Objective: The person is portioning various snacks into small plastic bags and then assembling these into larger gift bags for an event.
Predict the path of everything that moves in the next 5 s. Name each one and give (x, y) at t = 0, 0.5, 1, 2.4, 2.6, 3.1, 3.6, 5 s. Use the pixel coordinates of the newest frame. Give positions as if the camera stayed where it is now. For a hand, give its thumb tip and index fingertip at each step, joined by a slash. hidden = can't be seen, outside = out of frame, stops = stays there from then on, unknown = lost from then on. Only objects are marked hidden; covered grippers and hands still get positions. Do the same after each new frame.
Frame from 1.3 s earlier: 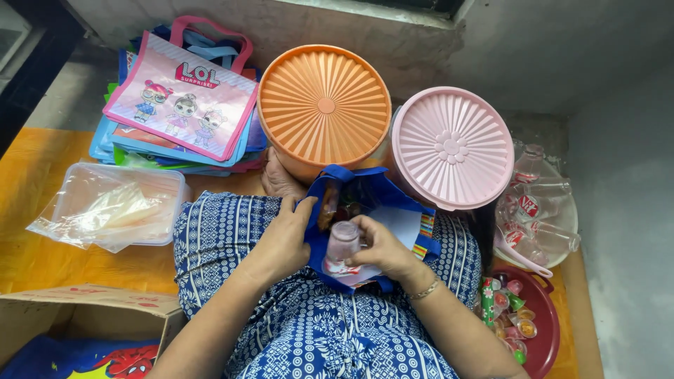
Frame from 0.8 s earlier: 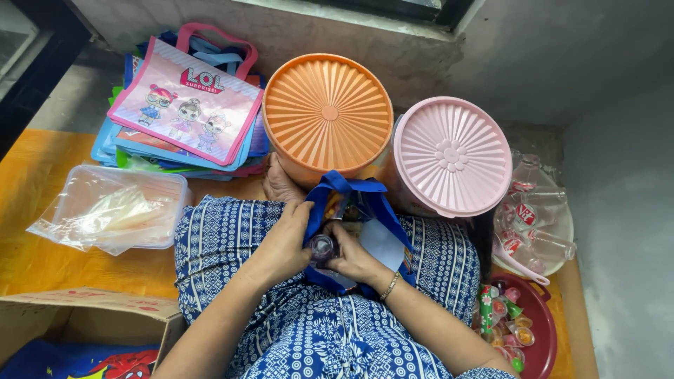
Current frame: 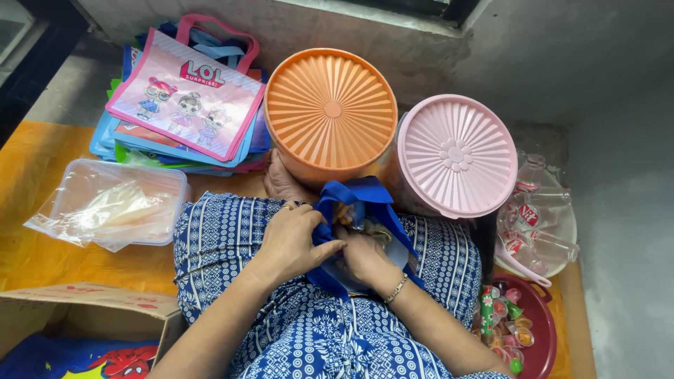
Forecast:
blue Spider-Man gift bag: (361, 234) (363, 240) (360, 238) (383, 250) (354, 245) (377, 273) (392, 287) (363, 137)
left hand: (339, 246)/(321, 228) (322, 229)/(326, 206) (313, 224)/(310, 223) (379, 206)/(377, 181) (372, 209)/(367, 182) (382, 214)/(349, 193) (365, 228)/(340, 217) (357, 83)/(353, 77)
right hand: (336, 263)/(338, 239) (417, 282)/(397, 273) (398, 267)/(396, 265) (437, 232)/(446, 235) (394, 240)/(406, 248) (420, 323)/(429, 313) (472, 367)/(464, 363) (389, 135)/(384, 115)

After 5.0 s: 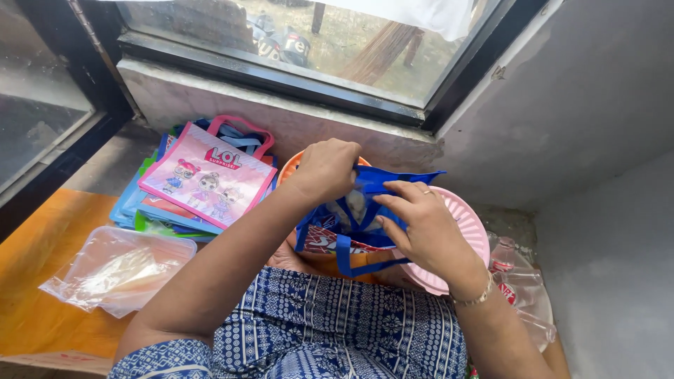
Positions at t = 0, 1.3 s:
blue Spider-Man gift bag: (358, 216) (371, 204)
left hand: (354, 173)/(351, 168) (332, 276)/(312, 220)
right hand: (379, 216)/(376, 200) (444, 135)/(459, 109)

